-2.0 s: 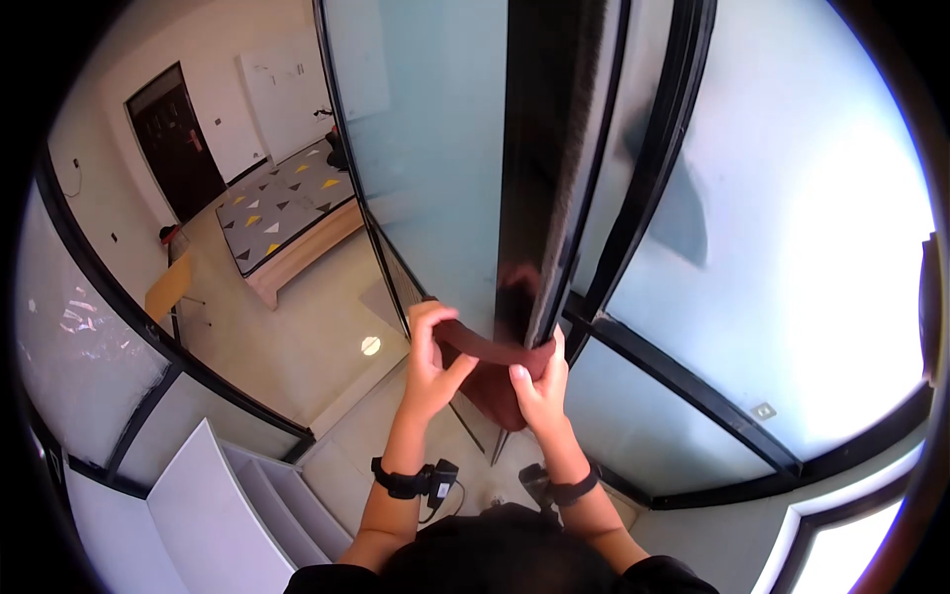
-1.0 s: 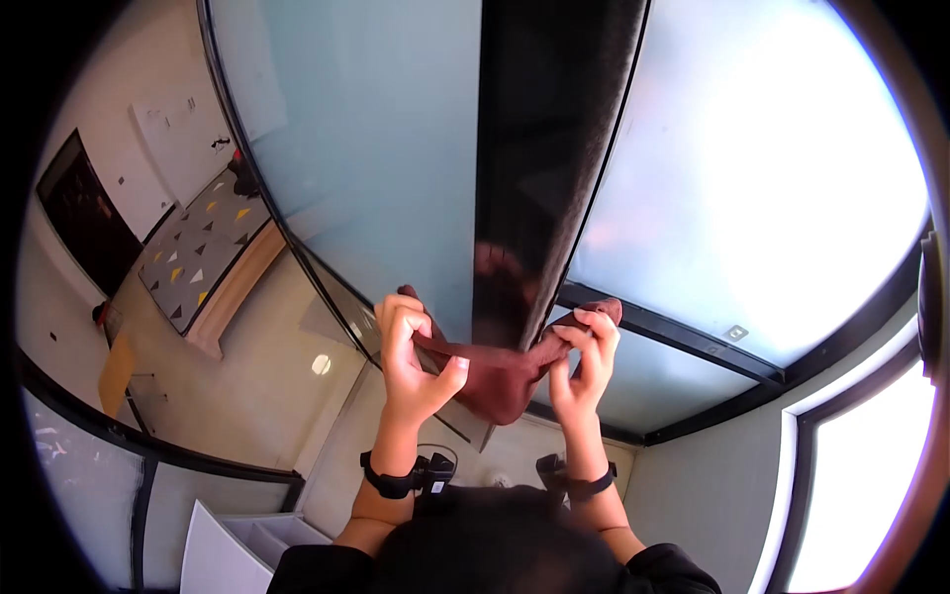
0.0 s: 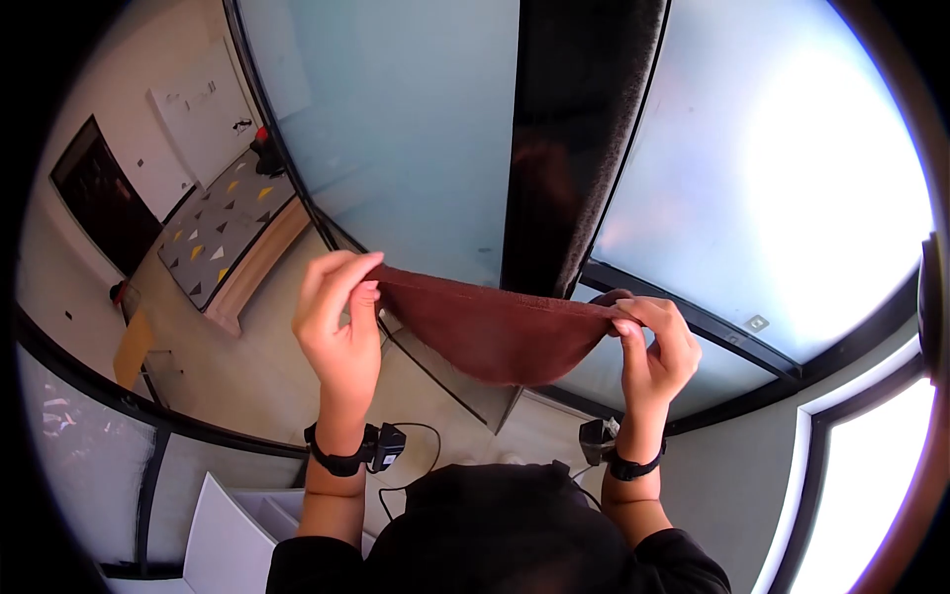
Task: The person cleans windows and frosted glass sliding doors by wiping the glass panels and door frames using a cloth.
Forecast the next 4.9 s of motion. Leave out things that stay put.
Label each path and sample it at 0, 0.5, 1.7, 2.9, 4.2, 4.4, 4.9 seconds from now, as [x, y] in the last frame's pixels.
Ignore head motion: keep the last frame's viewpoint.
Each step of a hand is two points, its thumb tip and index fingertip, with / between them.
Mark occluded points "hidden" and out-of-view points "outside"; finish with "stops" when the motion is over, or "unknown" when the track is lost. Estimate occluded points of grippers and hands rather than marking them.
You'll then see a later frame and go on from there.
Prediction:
brown cleaning cloth: [497, 331] [528, 236] [518, 283] [521, 290] [506, 296] [509, 296] [510, 280]
left hand: [364, 265]/[369, 246] [559, 253]/[453, 130] [519, 278]/[495, 224] [509, 264]/[510, 264] [481, 274]/[486, 252] [485, 275]/[483, 265] [468, 260]/[454, 224]
right hand: [615, 308]/[632, 299] [622, 282]/[602, 155] [542, 318]/[572, 286] [524, 304]/[548, 258] [507, 339]/[535, 303] [521, 343]/[544, 309] [558, 306]/[592, 271]

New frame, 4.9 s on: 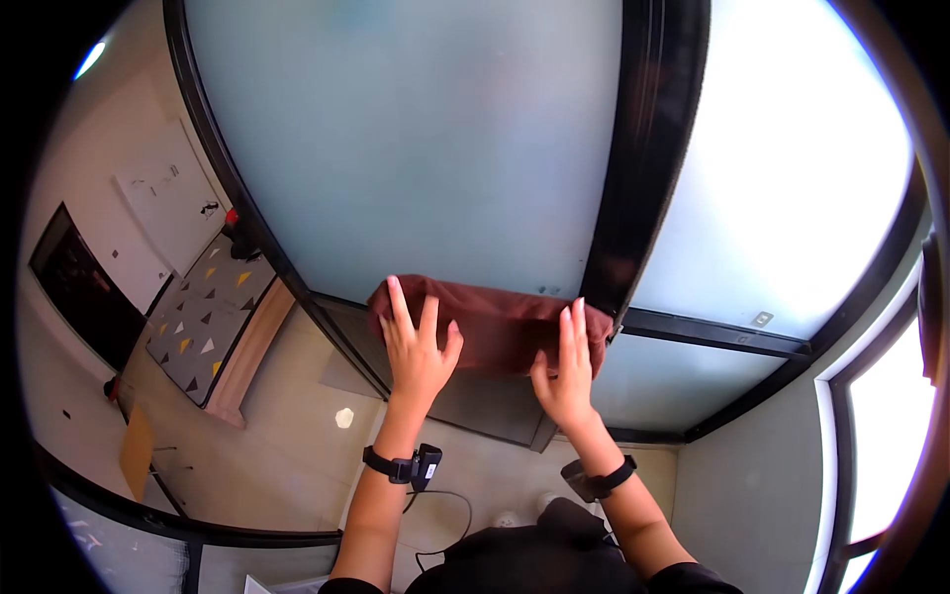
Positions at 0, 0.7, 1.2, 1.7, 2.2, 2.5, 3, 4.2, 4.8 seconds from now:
brown cleaning cloth: [494, 327] [484, 325] [542, 301] [509, 247] [509, 265] [502, 250] [491, 222] [543, 374] [656, 347]
black-framed frosted glass door: [445, 193] [445, 193] [445, 193] [445, 193] [445, 193] [445, 193] [445, 193] [445, 193] [523, 261]
left hand: [451, 316]/[431, 283] [442, 293]/[424, 251] [511, 279]/[494, 226] [472, 199]/[448, 148] [473, 236]/[449, 194] [475, 176]/[463, 126] [440, 181]/[426, 136] [512, 378]/[527, 353] [657, 362]/[658, 331]
right hand: [547, 344]/[571, 299] [565, 366]/[574, 357] [614, 332]/[611, 305] [564, 252]/[574, 211] [547, 274]/[550, 235] [543, 251]/[548, 210] [504, 199]/[509, 149] [571, 390]/[555, 375] [667, 348]/[663, 343]

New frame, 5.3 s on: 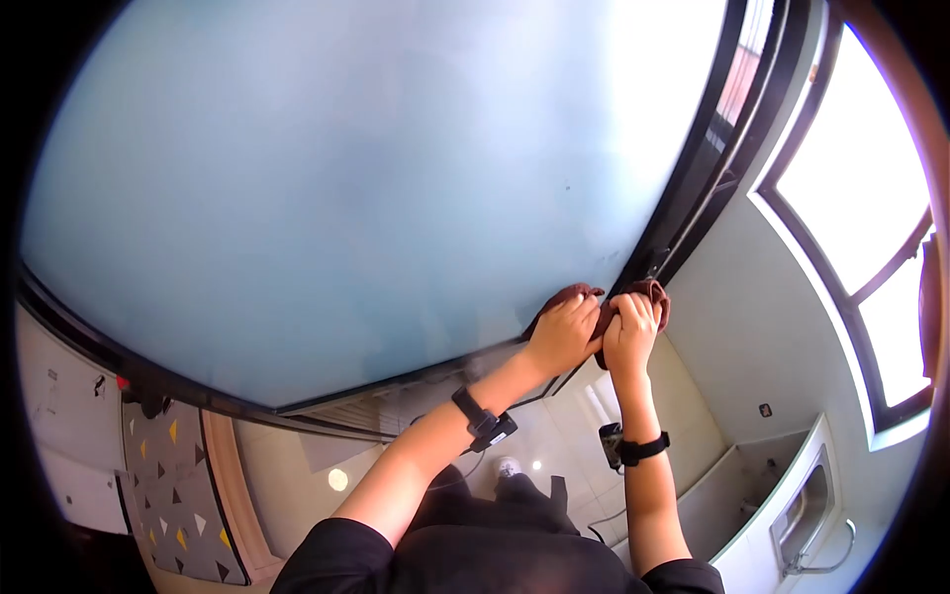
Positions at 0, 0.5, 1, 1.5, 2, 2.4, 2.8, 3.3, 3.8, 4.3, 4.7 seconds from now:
brown cleaning cloth: [603, 313] [661, 335] [667, 330] [663, 339] [701, 336] [685, 342] [649, 397] [657, 403] [655, 406] [654, 400] [610, 352]
black-framed frosted glass door: [408, 252] [446, 263] [520, 237] [549, 250] [556, 251] [572, 238] [581, 281] [589, 273] [585, 276] [583, 257] [537, 283]
left hand: [604, 331]/[594, 304] [656, 349]/[656, 328] [662, 331]/[662, 319] [658, 353]/[658, 334] [699, 342]/[694, 327] [683, 348]/[683, 331] [639, 401]/[652, 384] [648, 402]/[656, 385] [647, 400]/[653, 385] [642, 403]/[652, 383] [585, 307]/[595, 271]
right hand: [618, 309]/[615, 304] [675, 321]/[668, 323] [680, 303]/[678, 303] [682, 325]/[682, 325] [722, 314]/[726, 309] [714, 322]/[723, 327] [684, 389]/[687, 397] [678, 395]/[698, 406] [675, 391]/[687, 404] [674, 387]/[683, 397] [649, 391]/[664, 381]

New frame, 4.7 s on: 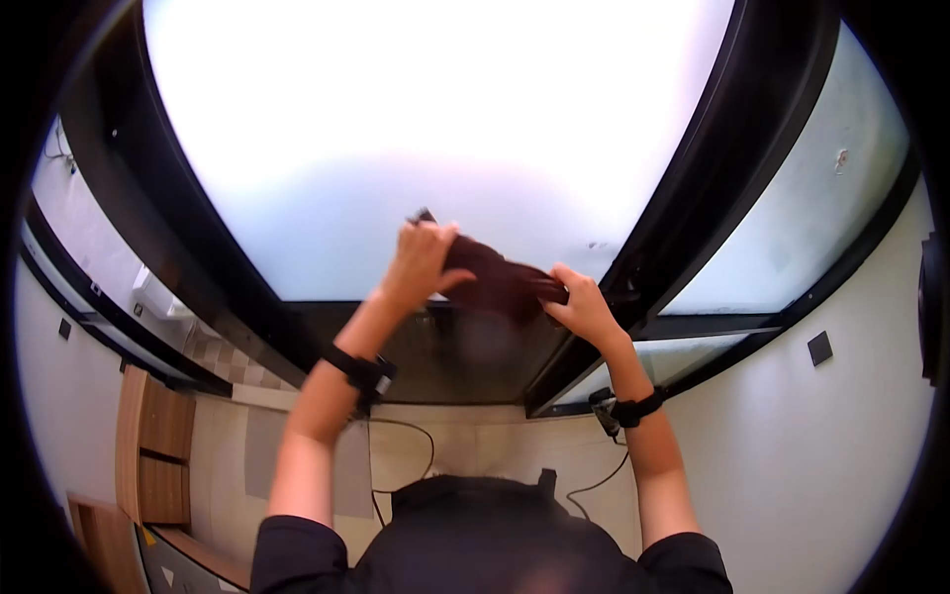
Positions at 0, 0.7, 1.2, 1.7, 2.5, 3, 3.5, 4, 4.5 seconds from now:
brown cleaning cloth: [494, 281] [432, 311] [453, 275] [443, 281] [440, 224] [502, 191] [535, 49] [518, 97] [510, 175]
left hand: [457, 257]/[456, 221] [335, 242]/[344, 227] [334, 228]/[335, 214] [346, 245]/[343, 249] [320, 164]/[332, 155] [395, 191]/[391, 144] [448, 40]/outside [451, 94]/[469, 15] [460, 153]/[507, 106]
right hand: [541, 295]/[549, 283] [536, 316]/[527, 311] [567, 252]/[571, 243] [551, 261]/[562, 257] [571, 187]/[557, 182] [647, 140]/[651, 127] [613, 33]/outside [603, 91]/[648, 42] [582, 148]/[590, 88]

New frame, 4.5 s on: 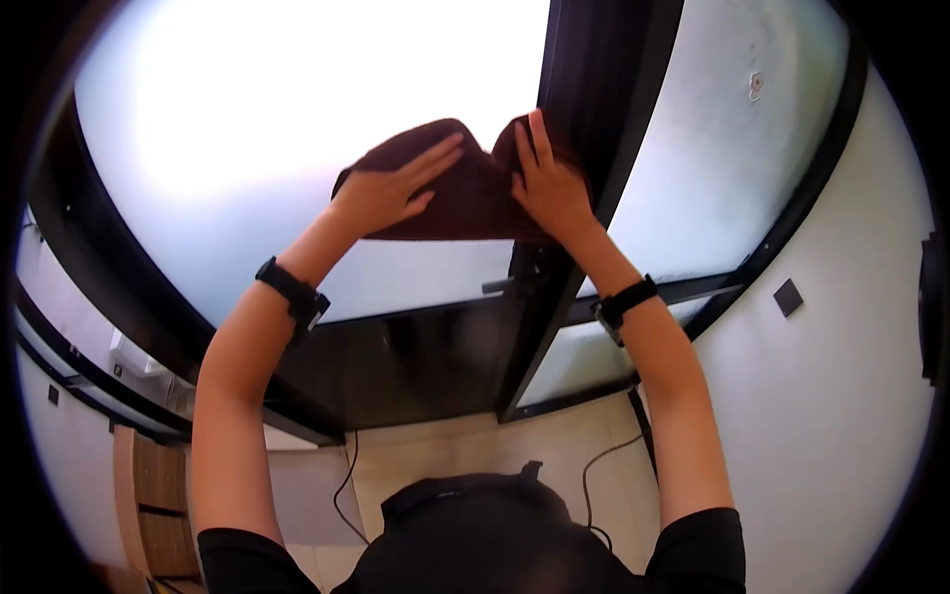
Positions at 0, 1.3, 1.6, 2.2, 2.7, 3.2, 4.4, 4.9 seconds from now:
brown cleaning cloth: [469, 190] [519, 244] [529, 258] [517, 267] [507, 271] [519, 281] [400, 229] [364, 95]
left hand: [430, 178]/[460, 139] [513, 257]/[518, 228] [510, 227]/[522, 201] [509, 217]/[500, 234] [516, 259]/[517, 251] [474, 275]/[494, 286] [336, 232]/[317, 190] [361, 138]/[270, 79]
right hand: [521, 162]/[520, 115] [520, 257]/[518, 228] [547, 242]/[545, 213] [519, 244]/[521, 231] [522, 248]/[525, 237] [535, 246]/[535, 238] [464, 185]/[466, 144] [357, 85]/outside

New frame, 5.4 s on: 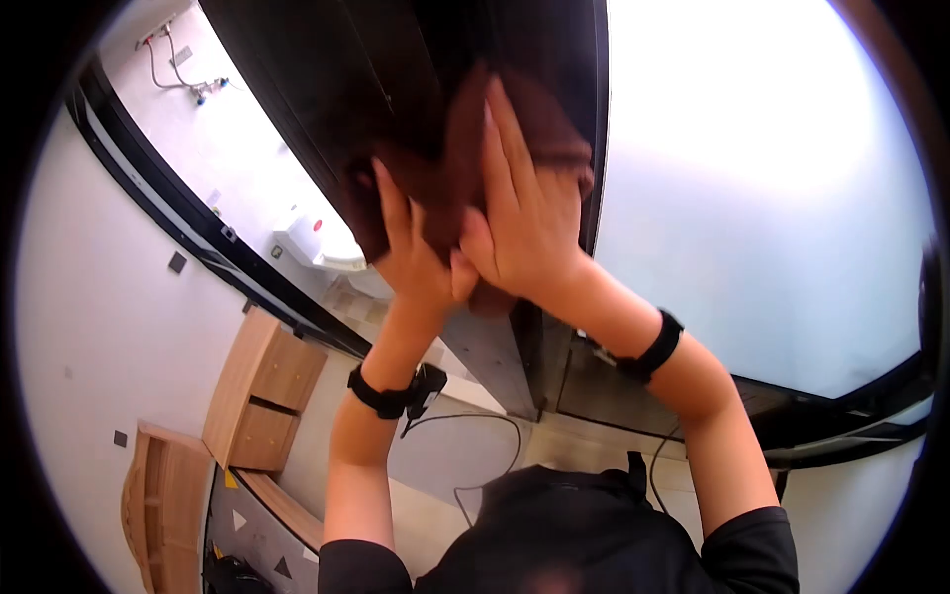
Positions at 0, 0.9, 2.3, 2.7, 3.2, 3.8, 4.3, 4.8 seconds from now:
brown cleaning cloth: [453, 175] [499, 214] [552, 293] [522, 308] [529, 346] [474, 312] [517, 372] [487, 344]
left hand: [478, 247]/[423, 187] [488, 245]/[486, 149] [549, 299]/[549, 253] [527, 315]/[509, 289] [533, 356]/[528, 337] [461, 330]/[407, 309] [524, 365]/[474, 370] [479, 348]/[438, 345]
right hand: [468, 227]/[484, 136] [485, 247]/[482, 181] [566, 290]/[568, 273] [529, 312]/[526, 290] [543, 367]/[538, 345] [488, 337]/[478, 308] [540, 385]/[522, 369] [500, 367]/[480, 344]

